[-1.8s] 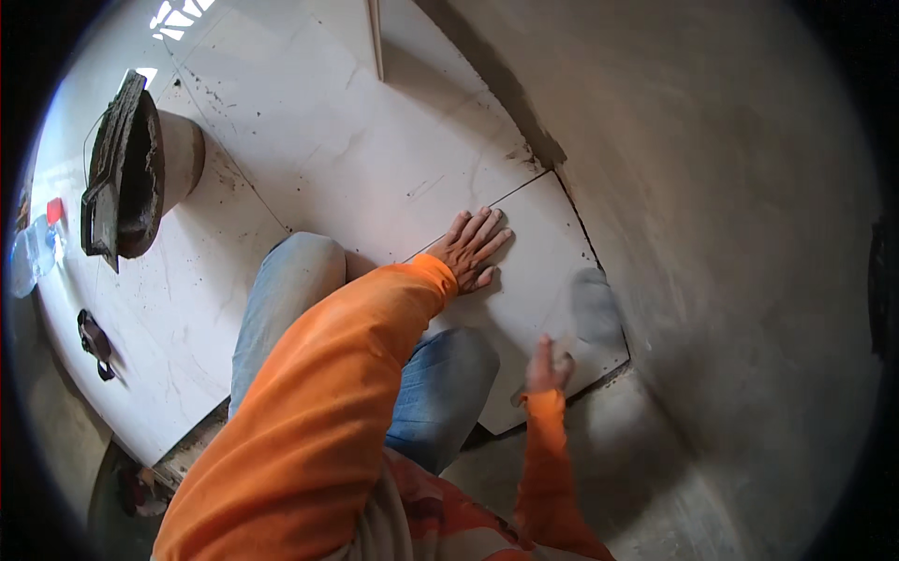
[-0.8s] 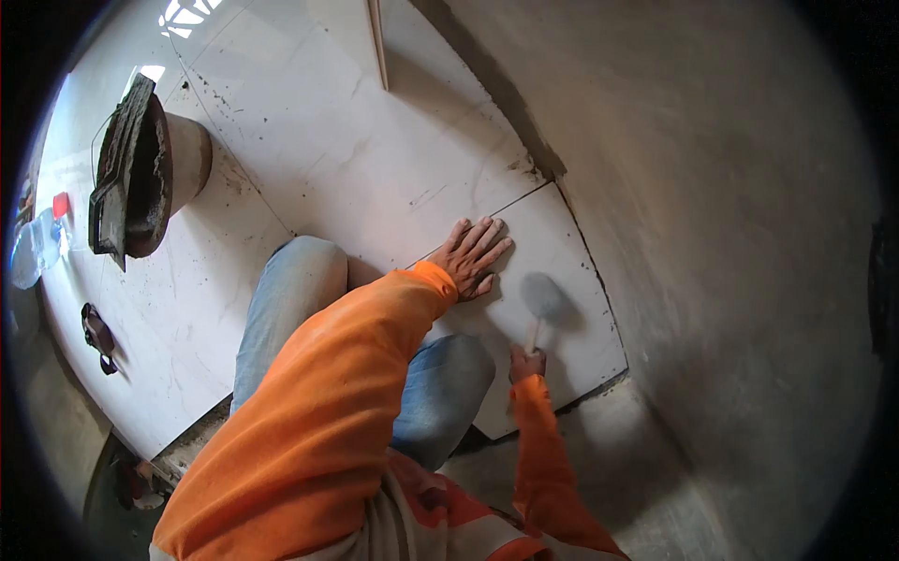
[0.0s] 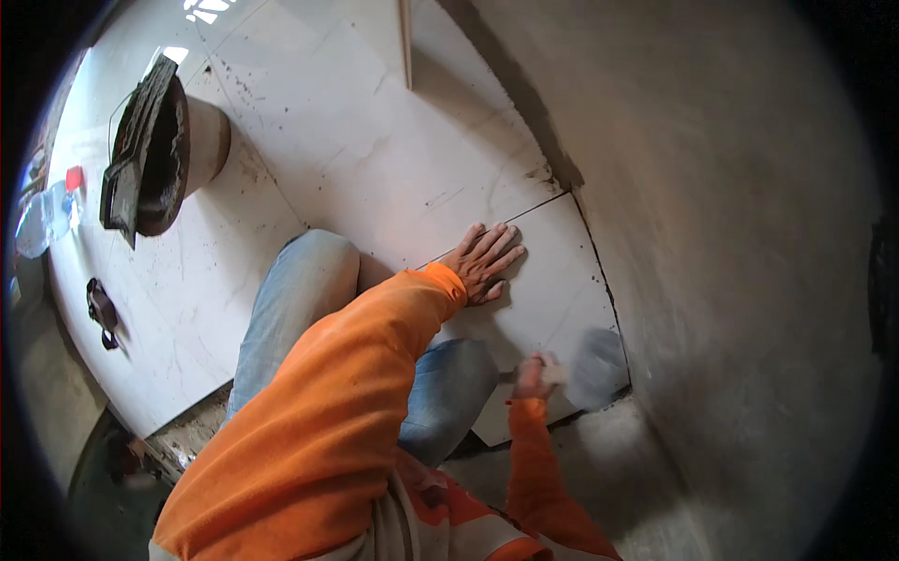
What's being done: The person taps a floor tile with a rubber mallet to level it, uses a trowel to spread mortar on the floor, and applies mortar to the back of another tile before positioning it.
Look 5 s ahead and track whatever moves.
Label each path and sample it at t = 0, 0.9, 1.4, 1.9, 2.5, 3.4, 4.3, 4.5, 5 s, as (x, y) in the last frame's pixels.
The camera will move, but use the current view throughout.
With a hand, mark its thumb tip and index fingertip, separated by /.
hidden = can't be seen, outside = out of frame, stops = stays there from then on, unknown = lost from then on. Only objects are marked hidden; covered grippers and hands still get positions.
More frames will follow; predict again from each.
rubber mallet with wooden handle: (587, 370) (551, 333) (566, 333) (550, 315) (574, 371) (543, 339) (573, 344) (567, 353) (543, 336)
left hand: (502, 285)/(522, 247) (498, 283)/(518, 246) (492, 285)/(510, 246) (532, 260)/(553, 219) (528, 260)/(548, 219) unknown
right hand: (517, 360)/(519, 360) (519, 357)/(518, 356) (528, 349)/(536, 351) (535, 350)/(531, 361) (530, 356)/(528, 357) (504, 358)/(512, 351) (519, 357)/(518, 357) (516, 362)/(515, 366) (507, 352)/(514, 356)

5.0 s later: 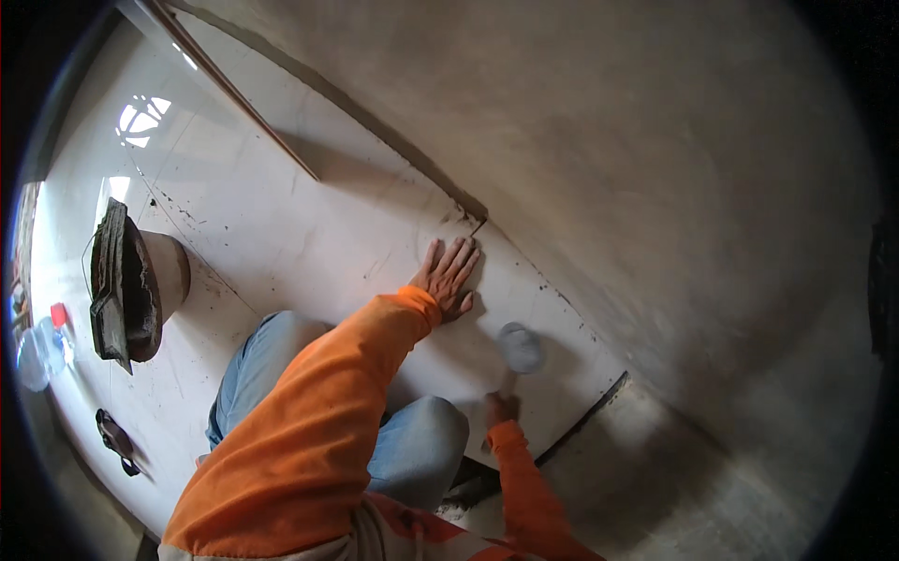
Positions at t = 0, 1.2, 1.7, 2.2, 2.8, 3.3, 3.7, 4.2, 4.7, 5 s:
rubber mallet with wooden handle: (518, 356) (427, 542) (412, 488) (350, 453) (349, 481) stops
flat-bladed scraper trowel: hidden (453, 492) (453, 492) (453, 492) (453, 492) (471, 487) (488, 463) (482, 469) (414, 447) (375, 413)
left hand: (474, 288)/(480, 243) (397, 369)/(411, 329) (226, 436)/(248, 420) (319, 404)/(337, 405) (379, 382)/(411, 384) (370, 382)/(399, 377) (370, 379)/(399, 375) (368, 387)/(396, 379) (286, 391)/(315, 376) (225, 395)/(245, 372)
right hand: (492, 382)/(503, 384) (385, 536)/(388, 537) (375, 490)/(372, 488) (310, 457)/(317, 465) (408, 503)/(417, 508) (455, 479)/(458, 488) (483, 453)/(475, 453) (464, 459)/(468, 458) (400, 445)/(395, 439) (361, 416)/(361, 409)

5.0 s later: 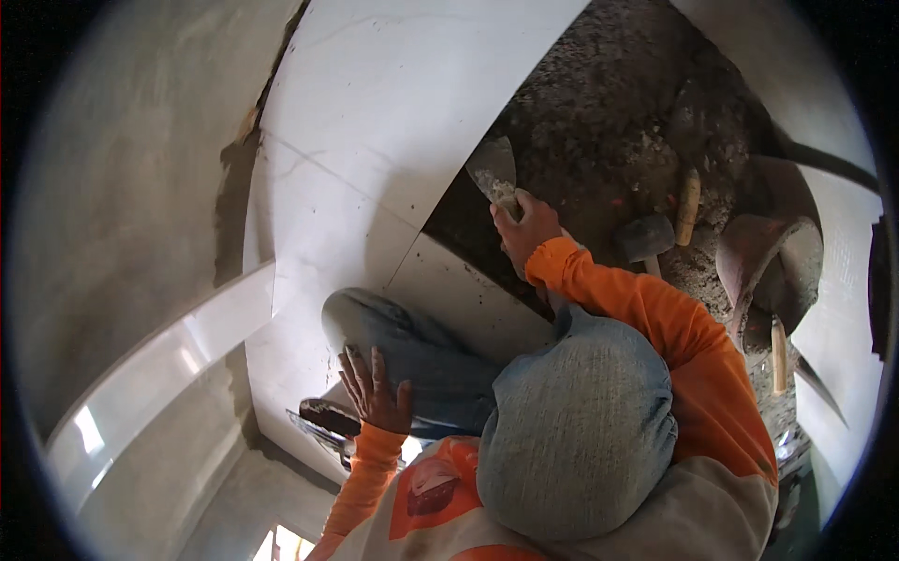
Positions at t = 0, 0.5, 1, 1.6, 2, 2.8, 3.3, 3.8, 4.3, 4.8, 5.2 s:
rubber mallet with wooden handle: (648, 245) (648, 245) (648, 245) (648, 245) (648, 245) (642, 232) (501, 222) (250, 132) (305, 172) (345, 136) (299, 48)
flat-bladed scraper trowel: (500, 187) (475, 223) (482, 235) (662, 219) hidden hidden hidden hidden hidden hidden hidden
right hand: (495, 209)/(510, 204) (480, 255)/(495, 235) (494, 253)/(506, 229) (656, 243)/(674, 238) (718, 234)/(742, 231) (698, 247)/(716, 229) (641, 236)/(663, 208) (408, 181)/(437, 164) (415, 164)/(447, 175) (461, 144)/(484, 139) (472, 100)/(498, 90)

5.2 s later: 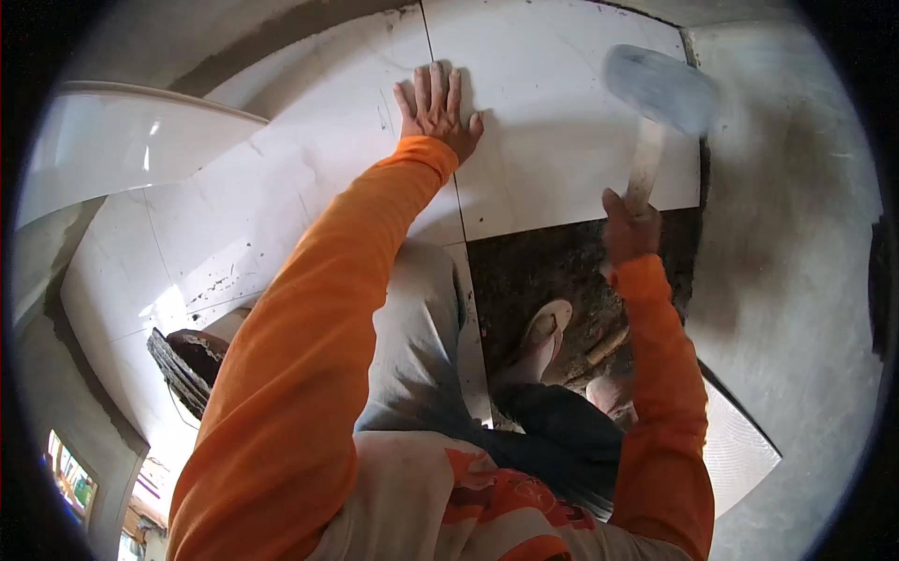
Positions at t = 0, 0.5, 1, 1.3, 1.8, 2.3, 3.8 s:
rubber mallet with wooden handle: (656, 112) (596, 88) (618, 91) (606, 104) (704, 58) (651, 66) (679, 105)
right hand: (605, 216)/(611, 219) (651, 135)/(664, 134) (670, 124)/(677, 125) (655, 147)/(660, 142) (642, 128)/(652, 128) (655, 128)/(664, 129) (744, 118)/(758, 127)

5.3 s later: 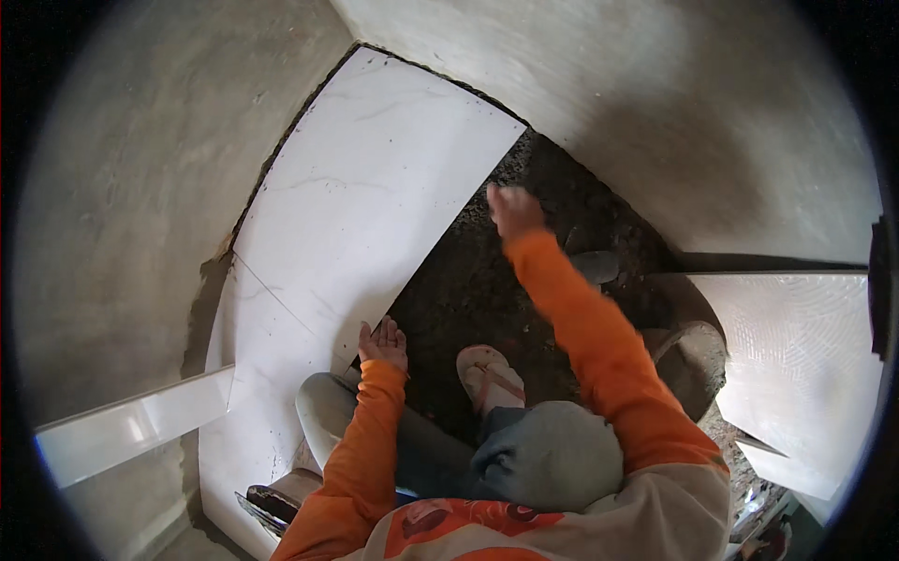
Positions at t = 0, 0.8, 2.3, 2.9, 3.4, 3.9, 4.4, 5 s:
left hand: (367, 322)/(379, 321) (370, 326)/(377, 325) (393, 333)/(394, 331) (381, 323)/(392, 324) (382, 321)/(388, 323) (378, 330)/(387, 329) (381, 325)/(386, 327) (381, 318)/(384, 324)
right hand: (486, 190)/(502, 207) (503, 145)/(505, 162) (514, 144)/(521, 151) (513, 145)/(520, 154) (515, 137)/(513, 155) (507, 141)/(501, 166) (510, 141)/(505, 161) (517, 136)/(515, 148)

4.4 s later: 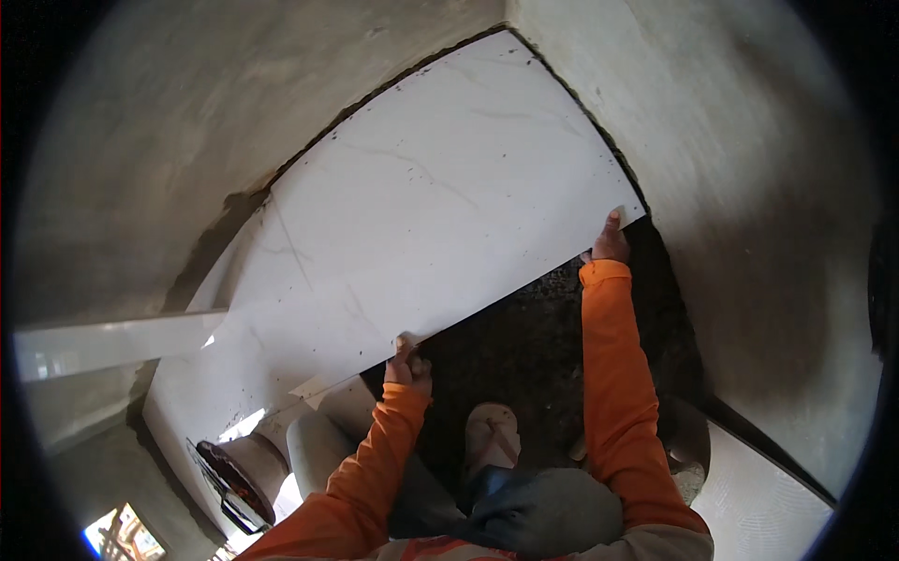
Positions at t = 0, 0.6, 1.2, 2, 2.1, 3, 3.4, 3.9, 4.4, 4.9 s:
large white marbled floor tile: (447, 201) (416, 200) (413, 207) (398, 210) (402, 206) (403, 204) (404, 208) (412, 196) (398, 203) (398, 213)
left hand: (402, 338)/(406, 341) (405, 332)/(405, 338) (406, 332)/(408, 338) (410, 334)/(412, 336) (412, 337)/(413, 339) (417, 331)/(415, 336) (420, 347)/(419, 351) (423, 334)/(422, 338) (420, 333)/(422, 341) (436, 361)/(439, 369)
right hand: (614, 210)/(595, 223) (621, 207)/(609, 212) (628, 210)/(615, 219) (631, 204)/(615, 215) (624, 207)/(618, 229) (631, 208)/(619, 218) (632, 210)/(623, 226) (642, 208)/(630, 222) (632, 211)/(631, 232) (625, 242)/(613, 261)

